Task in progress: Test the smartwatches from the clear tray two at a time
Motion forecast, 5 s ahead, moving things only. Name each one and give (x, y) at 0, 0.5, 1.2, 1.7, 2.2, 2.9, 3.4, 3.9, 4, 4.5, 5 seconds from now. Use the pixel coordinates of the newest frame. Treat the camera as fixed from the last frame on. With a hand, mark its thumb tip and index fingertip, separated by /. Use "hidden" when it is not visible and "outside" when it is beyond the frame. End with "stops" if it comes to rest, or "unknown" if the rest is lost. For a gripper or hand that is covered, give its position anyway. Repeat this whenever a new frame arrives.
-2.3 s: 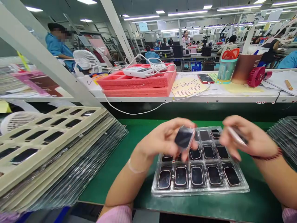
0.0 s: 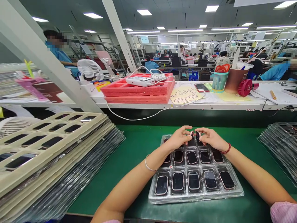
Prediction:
smartwatch with black screen: (167, 158) (167, 158) (167, 158) (167, 158) (165, 161) hidden hidden hidden hidden hidden (195, 126)
smartwatch with black screen: hidden hidden hidden hidden (212, 139) (211, 136) (213, 134) (214, 134) (214, 134) (214, 132) (206, 127)
left hand: (195, 137)/(193, 129) (195, 138)/(193, 130) (192, 138)/(193, 131) (188, 137)/(189, 132) (164, 163)/(163, 159) (194, 141)/(199, 142) (197, 142)/(200, 140) (195, 140)/(200, 137) (195, 140)/(200, 135) (192, 140)/(198, 137) (195, 128)/(197, 126)
right hand: (198, 139)/(195, 132) (198, 140)/(194, 132) (199, 138)/(195, 131) (204, 135)/(201, 134) (213, 142)/(216, 139) (209, 133)/(207, 130) (210, 131)/(209, 130) (211, 133)/(209, 129) (211, 133)/(209, 129) (211, 133)/(209, 126) (204, 130)/(203, 125)

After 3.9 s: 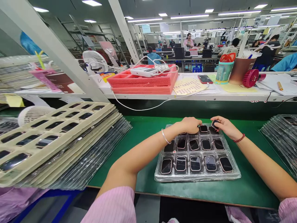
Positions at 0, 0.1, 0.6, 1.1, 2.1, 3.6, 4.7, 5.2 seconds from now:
smartwatch with black screen: (215, 125) (215, 125) (215, 122) (208, 117) (204, 118) (205, 121) stops
left hand: (197, 130)/(202, 127) (197, 129)/(202, 126) (194, 130)/(200, 127) (197, 118)/(199, 116) (197, 116)/(198, 115) (198, 123)/(199, 119) (198, 122)/(200, 120) (196, 124)/(198, 119)
right hand: (213, 123)/(211, 120) (213, 124)/(210, 120) (212, 124)/(211, 117) (206, 120)/(205, 116) (205, 119)/(202, 115) (202, 122)/(201, 119) (203, 122)/(201, 120) (204, 125)/(201, 119)

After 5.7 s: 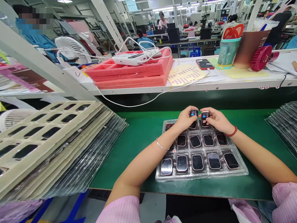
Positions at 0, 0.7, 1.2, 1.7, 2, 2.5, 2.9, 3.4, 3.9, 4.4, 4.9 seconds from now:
right hand: (205, 121)/(200, 112) (206, 114)/(202, 111) (205, 117)/(202, 112) stops

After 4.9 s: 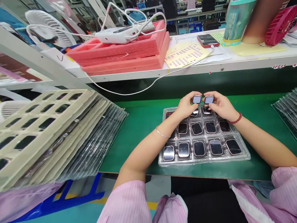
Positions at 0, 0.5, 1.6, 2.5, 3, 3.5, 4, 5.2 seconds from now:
left hand: (196, 105)/(202, 96) (197, 105)/(202, 96) (200, 100)/(203, 94) (200, 104)/(203, 97) (198, 105)/(202, 93) (197, 105)/(200, 91) (198, 103)/(201, 93) (199, 104)/(198, 91)

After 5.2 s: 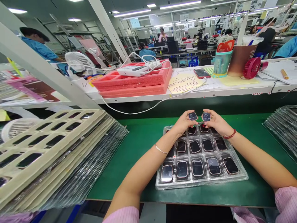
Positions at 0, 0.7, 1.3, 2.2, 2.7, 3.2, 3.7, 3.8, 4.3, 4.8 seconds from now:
left hand: (196, 123)/(195, 111) (198, 125)/(196, 112) (196, 124)/(200, 115) stops
right hand: (204, 123)/(202, 111) (203, 124)/(202, 114) (204, 125)/(201, 118) (204, 124)/(202, 118) (204, 124)/(202, 119) (204, 124)/(202, 118) (204, 124)/(202, 119) (205, 125)/(202, 119) stops

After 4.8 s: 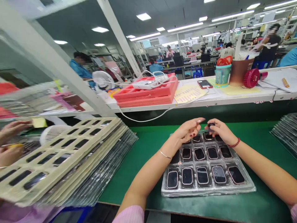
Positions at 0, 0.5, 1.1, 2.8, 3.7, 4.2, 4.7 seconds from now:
smartwatch with black screen: (200, 121) (227, 202) (202, 128) (185, 130) (194, 127) (197, 126) (199, 128)
smartwatch with black screen: (212, 127) (215, 122) (238, 197) (229, 136) (205, 129) (206, 126) (206, 131)
left hand: (201, 126)/(206, 122) outside/(244, 183) (202, 134)/(204, 124) (191, 136)/(192, 118) (196, 131)/(198, 124) (198, 127)/(198, 119) (202, 132)/(200, 120)
right hand: (209, 128)/(208, 125) (218, 118)/(211, 116) (258, 193)/(216, 171) (222, 142)/(209, 126) (208, 134)/(200, 127) (205, 129)/(202, 121) (205, 132)/(202, 126)

